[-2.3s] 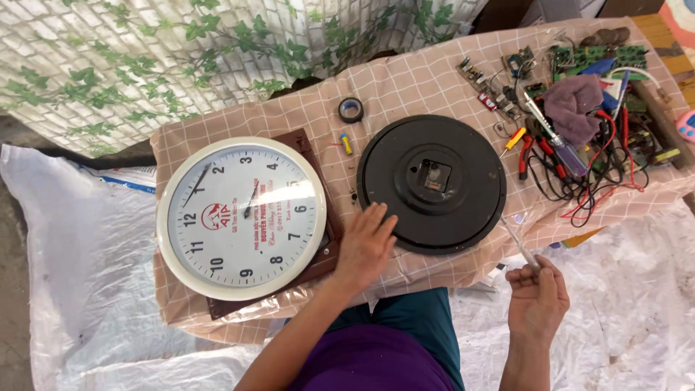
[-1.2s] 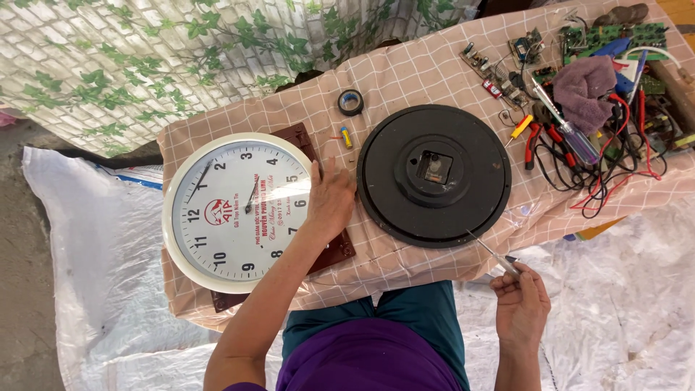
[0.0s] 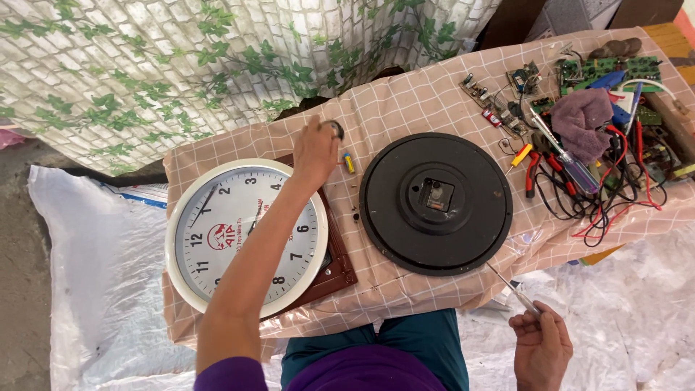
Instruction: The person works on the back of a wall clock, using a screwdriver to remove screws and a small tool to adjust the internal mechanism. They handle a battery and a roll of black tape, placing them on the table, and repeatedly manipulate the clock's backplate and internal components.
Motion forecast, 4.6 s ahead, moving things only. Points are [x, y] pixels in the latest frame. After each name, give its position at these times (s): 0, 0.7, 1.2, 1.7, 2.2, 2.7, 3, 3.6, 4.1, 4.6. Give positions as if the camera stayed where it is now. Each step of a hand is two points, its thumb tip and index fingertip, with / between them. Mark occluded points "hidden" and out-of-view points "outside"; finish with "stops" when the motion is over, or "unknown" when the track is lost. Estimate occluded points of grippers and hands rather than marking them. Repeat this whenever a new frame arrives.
thin silver screwdriver: [519, 295] [518, 295] [511, 294] [517, 301] [518, 307] [524, 315] [518, 311] [515, 314] [515, 317] [474, 302]
roll of black tape: [331, 131] [338, 174] stops
left hand: [336, 139]/[332, 138] [349, 183]/[340, 161] [323, 156]/[301, 162] [344, 156]/[335, 157] [353, 208]/[354, 196] [346, 207]/[350, 205] [345, 199]/[355, 185] [344, 211]/[345, 203] [347, 214]/[346, 204] [200, 259]/[171, 245]
right hand: [545, 314]/[537, 305] [541, 312]/[533, 302] [538, 310]/[528, 302] [543, 318]/[534, 310] [545, 326]/[537, 318] [550, 334]/[541, 325] [544, 330]/[535, 321] [546, 335]/[538, 324] [566, 338]/[549, 327] [481, 279]/[473, 279]

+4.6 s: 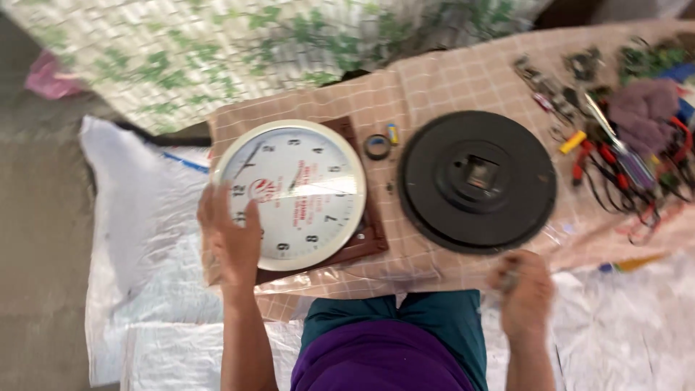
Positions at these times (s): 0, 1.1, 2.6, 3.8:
thin silver screwdriver: [508, 279] [375, 220] [365, 240] [389, 221]
round white wall clock: [289, 194] [282, 199] [265, 217] [279, 211]
left hand: [249, 202]/[225, 183] [233, 206]/[228, 207] [210, 236]/[210, 231] [225, 220]/[210, 203]
right hand: [518, 258]/[511, 257] [356, 220]/[359, 221] [343, 239]/[343, 241] [370, 220]/[376, 209]

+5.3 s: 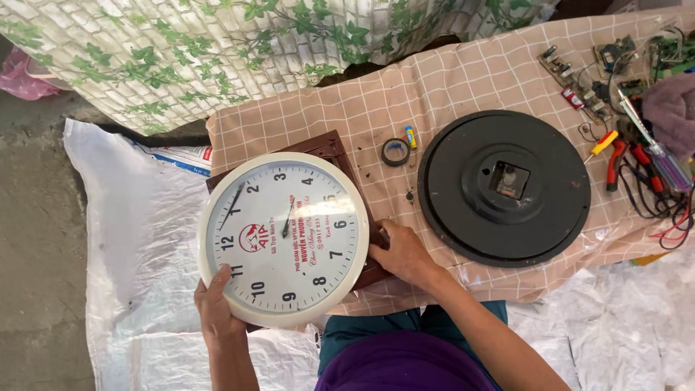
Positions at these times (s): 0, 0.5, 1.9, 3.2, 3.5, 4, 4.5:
thin silver screwdriver: [384, 235] [388, 174] [393, 213] hidden hidden [536, 213] [611, 209]
round white wall clock: [283, 239] [279, 239] [285, 240] [313, 220] stops
square brown clock frame: [301, 225] [318, 212] stops
left hand: [228, 268]/[223, 253] [226, 267]/[222, 257] [231, 265]/[225, 250] [252, 240]/[240, 224] [242, 254]/[208, 246] [392, 287]/[385, 268] [492, 270]/[500, 248]
right hand: [366, 245]/[371, 234] [381, 176]/[377, 170] [381, 212]/[380, 216] [394, 157]/[398, 135] [410, 152]/[412, 154] [528, 208]/[527, 206] [594, 211]/[595, 209]

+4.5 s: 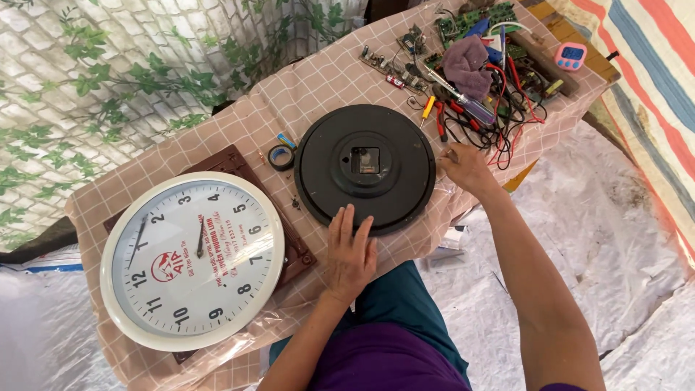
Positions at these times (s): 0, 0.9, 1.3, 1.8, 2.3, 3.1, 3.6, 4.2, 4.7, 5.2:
thin silver screwdriver: [451, 155] [448, 149] [449, 151] [454, 152] [467, 132] [455, 139] [454, 140] [455, 141] [453, 143] [459, 138]
left hand: [373, 238]/[370, 217] [372, 239]/[365, 218] [372, 238]/[365, 218] [372, 238]/[365, 219] [372, 238]/[366, 219] [372, 239]/[365, 221] [372, 239]/[364, 222] [372, 240]/[365, 222] [375, 238]/[367, 221] [433, 186]/[428, 161]
right hand: [440, 162]/[441, 160] [434, 157]/[446, 163] [437, 158]/[442, 162] [442, 156]/[442, 159] [459, 128]/[458, 125] [446, 134]/[450, 133] [444, 134]/[450, 132] [447, 130]/[462, 134] [458, 145]/[452, 132] [440, 140]/[459, 141]

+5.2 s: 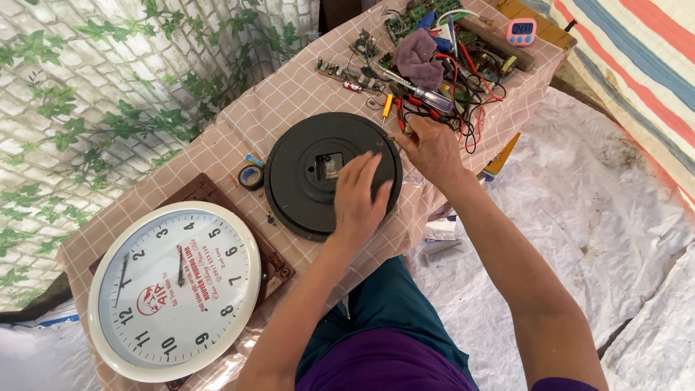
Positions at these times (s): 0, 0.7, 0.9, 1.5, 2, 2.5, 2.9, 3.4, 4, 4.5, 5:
left hand: [388, 180]/[378, 157] [408, 141]/[406, 142] [405, 143]/[406, 144] [404, 145]/[405, 143] [407, 138]/[403, 145] [407, 141]/[405, 142] [407, 140]/[401, 139] [401, 139]/[397, 144] [401, 140]/[396, 146] [405, 137]/[399, 147] [407, 136]/[400, 147]
right hand: [390, 135]/[409, 133] [392, 133]/[406, 132] [392, 133]/[406, 132] [394, 133]/[407, 133] [400, 130]/[399, 123] [395, 128]/[406, 130] [399, 132]/[403, 127] [393, 131]/[394, 127] [392, 127]/[400, 122] stops

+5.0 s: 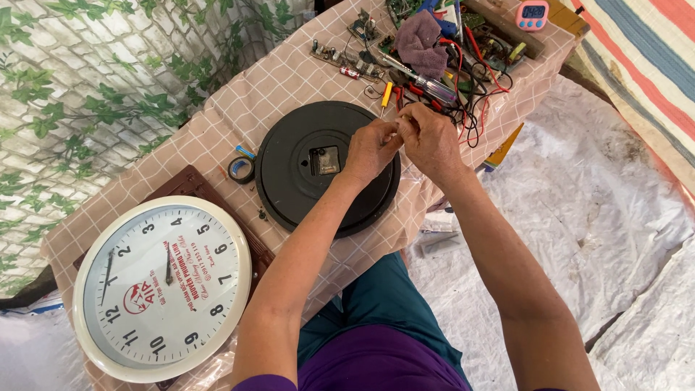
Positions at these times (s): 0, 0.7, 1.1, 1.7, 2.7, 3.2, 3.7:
thin silver screwdriver: [402, 126] [404, 122] [405, 123] [414, 134] [412, 173] [409, 180] hidden
left hand: [409, 130]/[401, 140] [405, 132]/[402, 140] [403, 134]/[404, 138] [347, 168]/[336, 149] [303, 205]/[269, 192] [305, 205]/[273, 192] [307, 205]/[278, 191]
right hand: [398, 118]/[401, 117] [397, 117]/[405, 115] [399, 117]/[407, 115] [423, 120]/[418, 121] [398, 169]/[400, 165] [390, 181]/[401, 171] [388, 162]/[402, 141]

